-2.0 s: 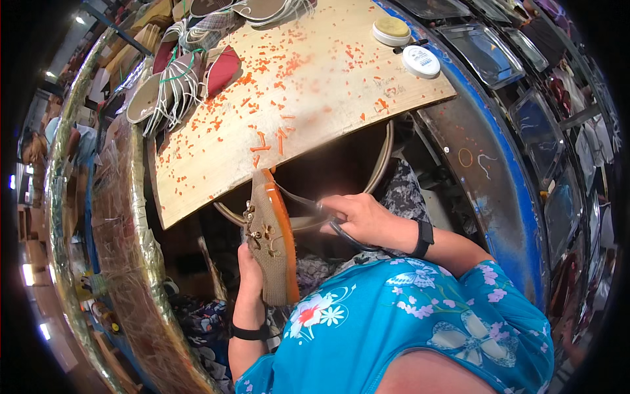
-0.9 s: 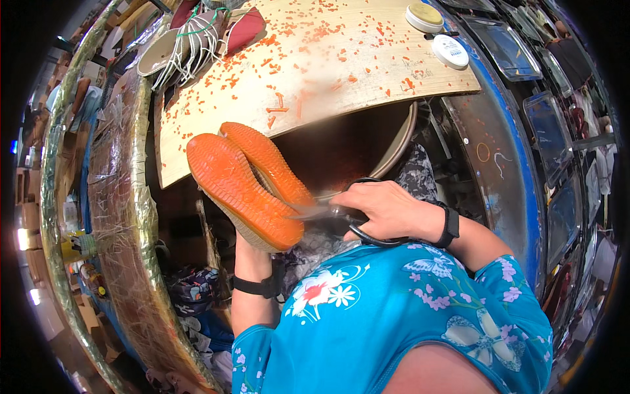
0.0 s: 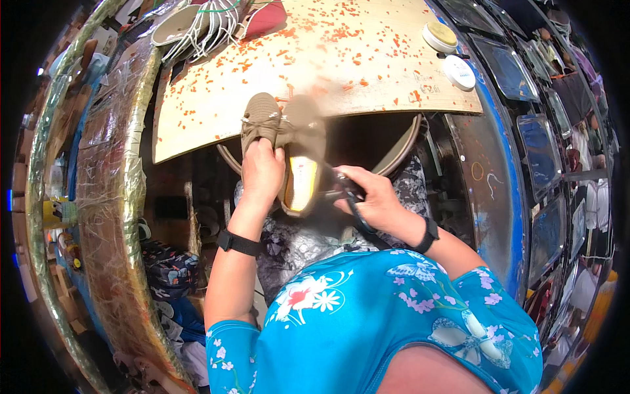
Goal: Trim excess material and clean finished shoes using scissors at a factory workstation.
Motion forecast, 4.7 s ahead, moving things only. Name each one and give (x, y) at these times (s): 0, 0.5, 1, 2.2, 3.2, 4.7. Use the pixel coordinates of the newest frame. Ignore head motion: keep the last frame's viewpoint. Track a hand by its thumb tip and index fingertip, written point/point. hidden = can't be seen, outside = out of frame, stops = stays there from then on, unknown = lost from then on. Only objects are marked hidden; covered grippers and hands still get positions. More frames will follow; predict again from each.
black-handled scissors: (345, 189) (294, 188) (286, 195) (291, 186) (304, 167) (275, 191)
left hand: (278, 148)/(269, 149) (310, 236)/(315, 241) (307, 214)/(311, 218) (307, 211)/(315, 221) (321, 201)/(327, 201) (95, 300)/(98, 306)
right hand: (338, 204)/(335, 170) (306, 196)/(289, 177) (304, 203)/(288, 185) (303, 193)/(292, 171) (309, 179)/(302, 151) (276, 212)/(265, 183)

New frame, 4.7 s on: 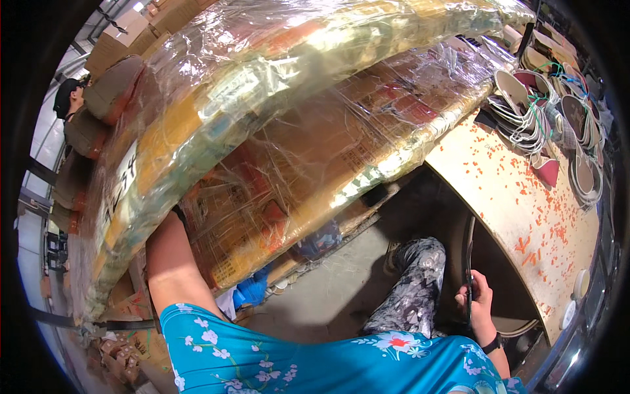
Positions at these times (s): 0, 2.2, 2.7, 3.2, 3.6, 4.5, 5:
black-handled scissors: (469, 286) (464, 293) (485, 328) hidden outside (518, 282) (518, 337)
pair of red flower-embroidered shoes: hidden hidden hidden hidden hidden (534, 290) (514, 285)
left hand: (208, 140)/(199, 144) (111, 214)/(114, 209) (413, 325)/(428, 303) (481, 321)/(498, 307) (486, 321)/(496, 303) (490, 251)/(491, 237) (505, 283)/(492, 278)
right hand: (454, 298)/(467, 273) (453, 307)/(467, 280) (480, 337)/(482, 319) unknown

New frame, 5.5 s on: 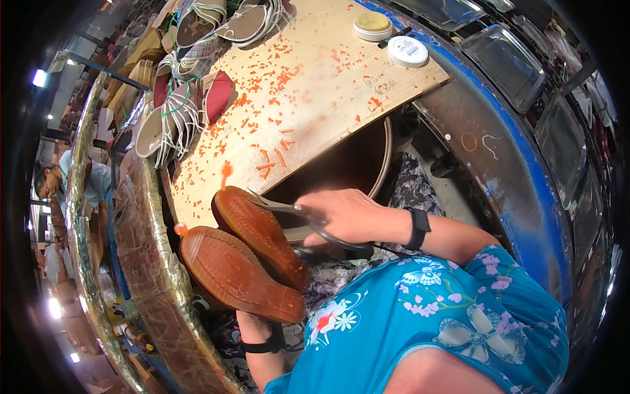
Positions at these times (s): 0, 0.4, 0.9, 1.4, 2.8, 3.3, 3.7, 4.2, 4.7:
black-handled scissors: (300, 211) (304, 210) (336, 226) (341, 225) (357, 200) (367, 205) (375, 190) (358, 186) (283, 176)
pair of red flower-embroidered shoes: (250, 258) (269, 263) (282, 255) (287, 253) (289, 264) (286, 258) (279, 216) (289, 220) (289, 220)
left hand: (249, 250)/(253, 239) (262, 258)/(267, 247) (280, 262)/(283, 251) (281, 262)/(283, 252) (274, 271)/(277, 255) (264, 265)/(269, 250) (272, 229)/(266, 232) (250, 222)/(246, 214) (247, 199)/(244, 194)
right hand: (309, 243)/(304, 207) (311, 233)/(308, 209) (334, 255)/(326, 218) (335, 244)/(331, 226) (365, 223)/(349, 195) (368, 226)/(360, 200) (377, 213)/(371, 185) (361, 209)/(353, 182) (300, 175)/(293, 162)

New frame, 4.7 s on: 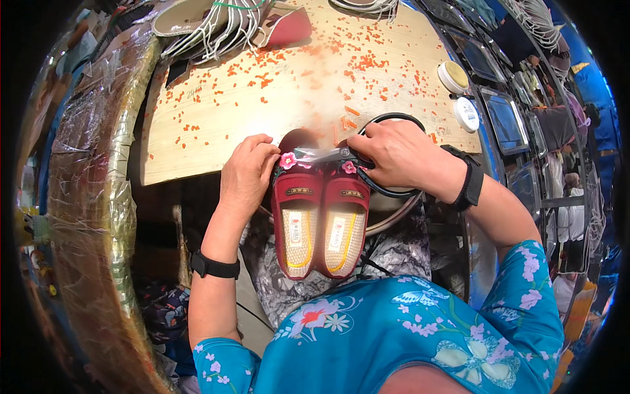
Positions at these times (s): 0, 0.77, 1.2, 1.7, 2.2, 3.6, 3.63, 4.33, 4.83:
black-handled scissors: (346, 156) (328, 159) (414, 195) (411, 221) (373, 238) (390, 233) (389, 234) (363, 231) (354, 221)
pair of red flower-embroidered shoes: (319, 205) (319, 205) (319, 205) (305, 197) (254, 207) (310, 202) (301, 205) (85, 237) (70, 214)
left hand: (274, 157)/(273, 149) (261, 159)/(259, 156) (224, 257)/(219, 250) (293, 208)/(284, 215) (243, 219)/(257, 187) (292, 197)/(318, 170) (283, 197)/(310, 170) (84, 248)/(79, 244) (76, 226)/(68, 234)
right hand: (369, 165)/(368, 149) (355, 170)/(352, 150) (404, 215)/(401, 191) (406, 235)/(403, 216) (377, 265)/(376, 233) (394, 255)/(391, 229) (393, 256)/(390, 229) (363, 250)/(358, 220) (352, 241)/(350, 213)

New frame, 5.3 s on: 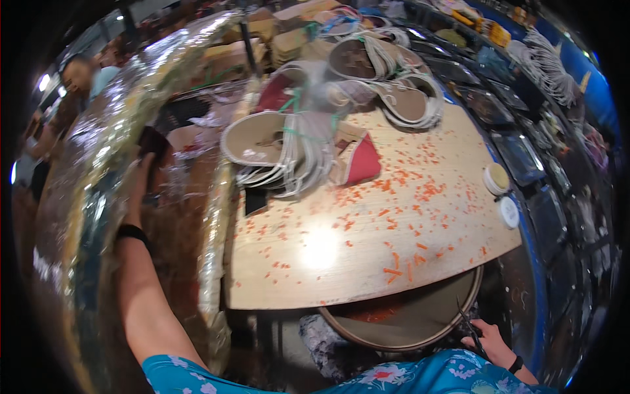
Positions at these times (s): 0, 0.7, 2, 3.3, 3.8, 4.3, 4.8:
black-handled scissors: (471, 330) (505, 317) (579, 287) (460, 329) (429, 321) (444, 334) (433, 349)
pair of tan shoes with orange soles: hidden (575, 336) (593, 307) (362, 342) (382, 359) (392, 351) (383, 353)
left hand: (150, 157)/(138, 146) (447, 323)/(456, 303) (455, 313)/(451, 297) (354, 341)/(372, 337) (366, 361)/(380, 359) (368, 349)/(377, 345) (371, 343)/(379, 329)
right hand: (464, 344)/(470, 328) (500, 324)/(506, 305) (574, 289)/(587, 282) (451, 343)/(448, 319) (427, 340)/(430, 316) (439, 352)/(439, 330) (438, 366)/(437, 342)

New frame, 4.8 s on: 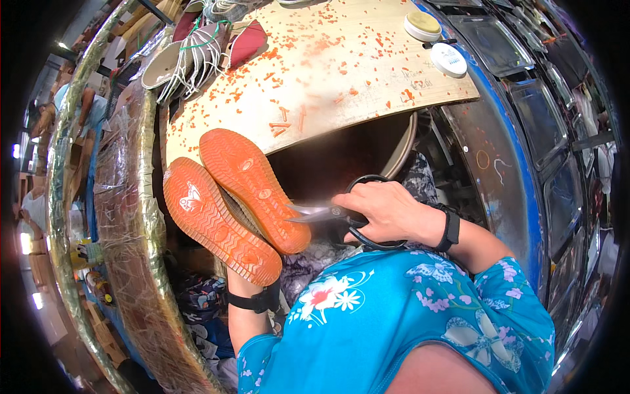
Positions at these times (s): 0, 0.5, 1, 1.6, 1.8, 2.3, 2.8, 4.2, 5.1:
black-handled scissors: (337, 213) (346, 215) (342, 222) (307, 217) (304, 227) (316, 225) (345, 204) (440, 222) (394, 173)
pair of tan shoes with orange soles: (238, 205) (248, 201) (244, 212) (171, 371) (156, 388) (155, 372) (136, 354) hidden hidden
left hand: (243, 201)/(263, 190) (224, 198)/(246, 174) (246, 195)/(264, 181) (170, 383)/(170, 379) (160, 388)/(161, 388) (152, 376)/(153, 378) (264, 296)/(254, 282) (329, 180)/(324, 180) (332, 188)/(327, 185)
right hand: (354, 239)/(340, 203) (354, 237)/(344, 206) (350, 242)/(335, 219) (309, 235)/(304, 212) (301, 244)/(298, 219) (312, 242)/(309, 215) (351, 228)/(334, 200) (432, 236)/(438, 212) (393, 198)/(395, 166)

